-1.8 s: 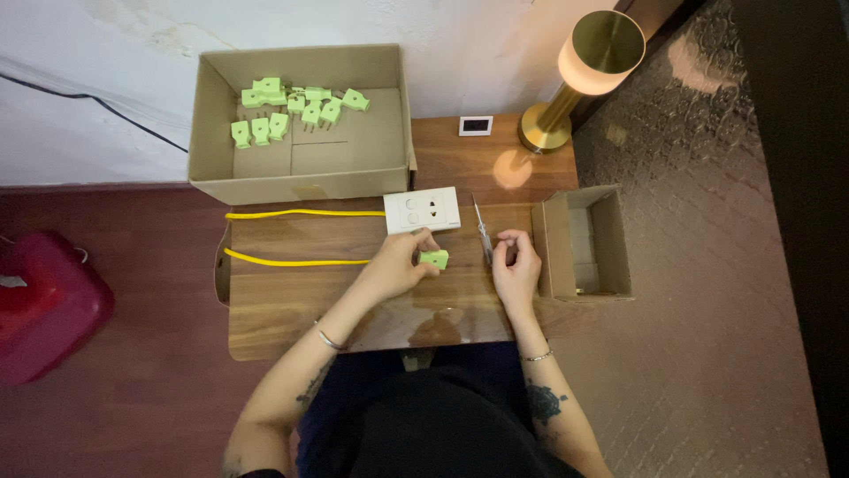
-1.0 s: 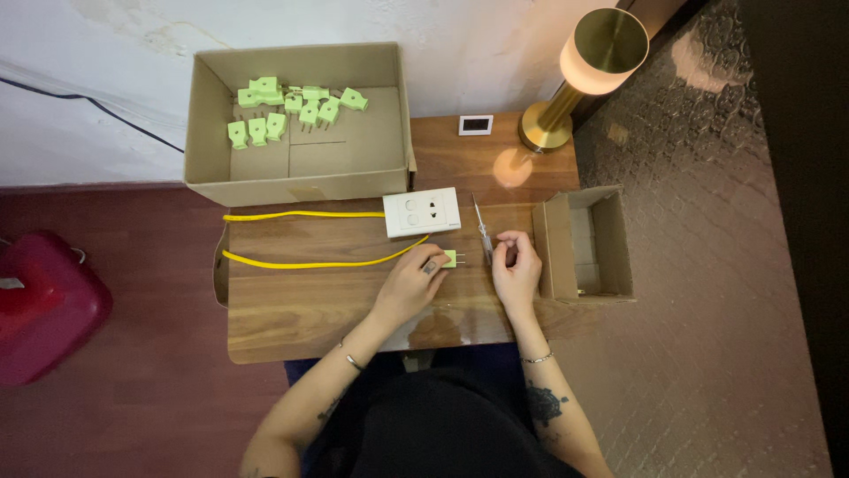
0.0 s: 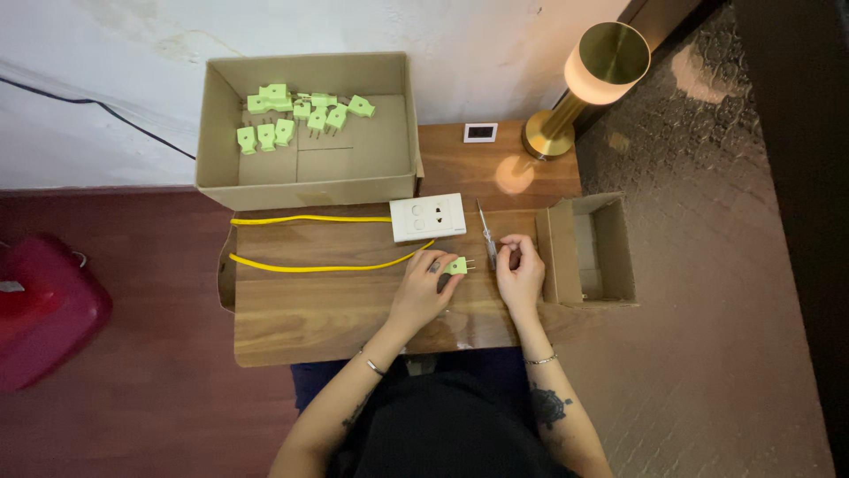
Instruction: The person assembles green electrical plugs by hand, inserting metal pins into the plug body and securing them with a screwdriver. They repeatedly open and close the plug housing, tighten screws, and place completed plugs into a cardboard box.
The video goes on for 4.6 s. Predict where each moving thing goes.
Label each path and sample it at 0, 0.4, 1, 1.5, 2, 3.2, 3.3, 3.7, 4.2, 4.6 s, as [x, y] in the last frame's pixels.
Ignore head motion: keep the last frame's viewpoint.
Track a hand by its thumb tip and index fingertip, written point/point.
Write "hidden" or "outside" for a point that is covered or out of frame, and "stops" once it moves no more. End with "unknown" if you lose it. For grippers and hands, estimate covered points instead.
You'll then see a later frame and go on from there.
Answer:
clear-handled screwdriver: [487, 236] [487, 236] [487, 236] [487, 236] [488, 238] [485, 253] [484, 253] [480, 253] stops
right hand: [506, 249]/[503, 244] [506, 249]/[503, 243] [506, 248]/[503, 243] [501, 246]/[501, 244] [485, 250]/[496, 249] [484, 254]/[484, 241] [483, 255]/[483, 240] [477, 254]/[474, 238] [474, 256]/[469, 237] [459, 257]/[467, 241]

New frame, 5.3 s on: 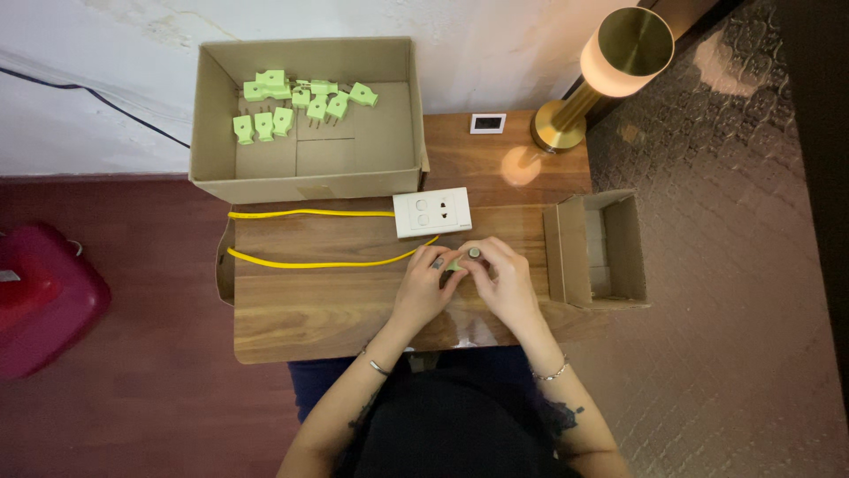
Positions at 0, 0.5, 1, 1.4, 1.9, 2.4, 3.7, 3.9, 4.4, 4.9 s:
right hand: [462, 260]/[458, 254] [480, 263]/[474, 229] [467, 260]/[465, 249] [468, 262]/[462, 231] [468, 259]/[477, 246] [467, 258]/[475, 246] [469, 261]/[465, 239] [466, 260]/[471, 242] [468, 255]/[477, 244] [468, 256]/[479, 243]

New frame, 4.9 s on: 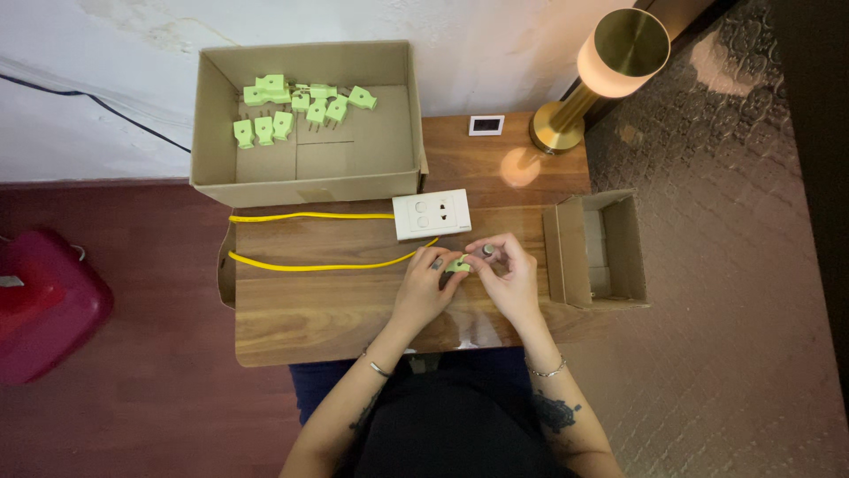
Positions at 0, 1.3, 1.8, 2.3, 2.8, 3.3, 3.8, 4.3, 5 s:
right hand: [468, 257]/[478, 245] [455, 276]/[460, 244] [467, 265]/[457, 255] [455, 272]/[462, 257] [463, 266]/[457, 243] [458, 269]/[462, 257] [455, 274]/[457, 242] [459, 268]/[465, 257] [455, 271]/[463, 255]

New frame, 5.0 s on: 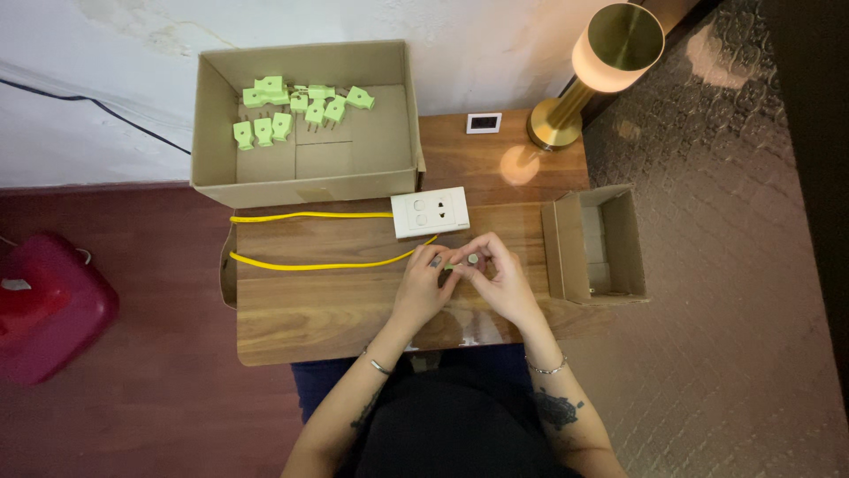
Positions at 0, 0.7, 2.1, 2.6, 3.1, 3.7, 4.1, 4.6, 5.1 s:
clear-handled screwdriver: [471, 259] [470, 254] [468, 259] [490, 256] [497, 231] stops
right hand: [453, 268]/[461, 252] [454, 272]/[458, 237] [456, 266]/[459, 254] [478, 258]/[483, 247] [495, 244]/[504, 244] [493, 247]/[502, 245] [481, 266]/[481, 255] stops

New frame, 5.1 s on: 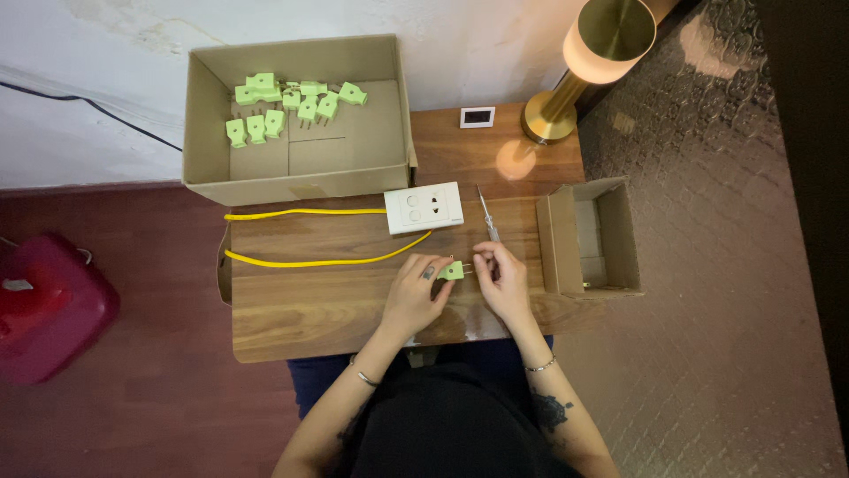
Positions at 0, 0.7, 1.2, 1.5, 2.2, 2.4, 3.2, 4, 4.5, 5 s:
green plug cover: hidden [448, 270] [449, 271] [449, 271] [451, 268] [455, 261] [462, 247] [461, 251] [470, 242] [470, 243]
right hand: [478, 258]/[475, 251] [455, 282]/[455, 261] [455, 281]/[455, 262] [455, 281]/[456, 261] [459, 275]/[459, 256] [464, 269]/[465, 250] [472, 257]/[464, 243] [470, 258]/[462, 250] [476, 257]/[473, 251] [474, 261]/[470, 257]

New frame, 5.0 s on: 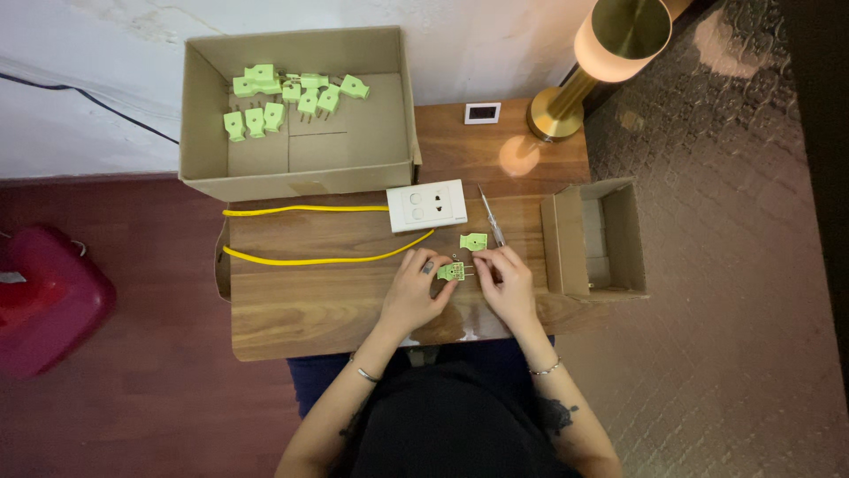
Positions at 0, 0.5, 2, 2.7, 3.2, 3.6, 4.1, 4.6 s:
right hand: [477, 261]/[473, 257] [473, 269]/[469, 266] [480, 264]/[479, 262] [467, 282]/[469, 277] [469, 280]/[469, 276] [479, 270]/[479, 268] [476, 267]/[477, 263] [463, 281]/[464, 266]

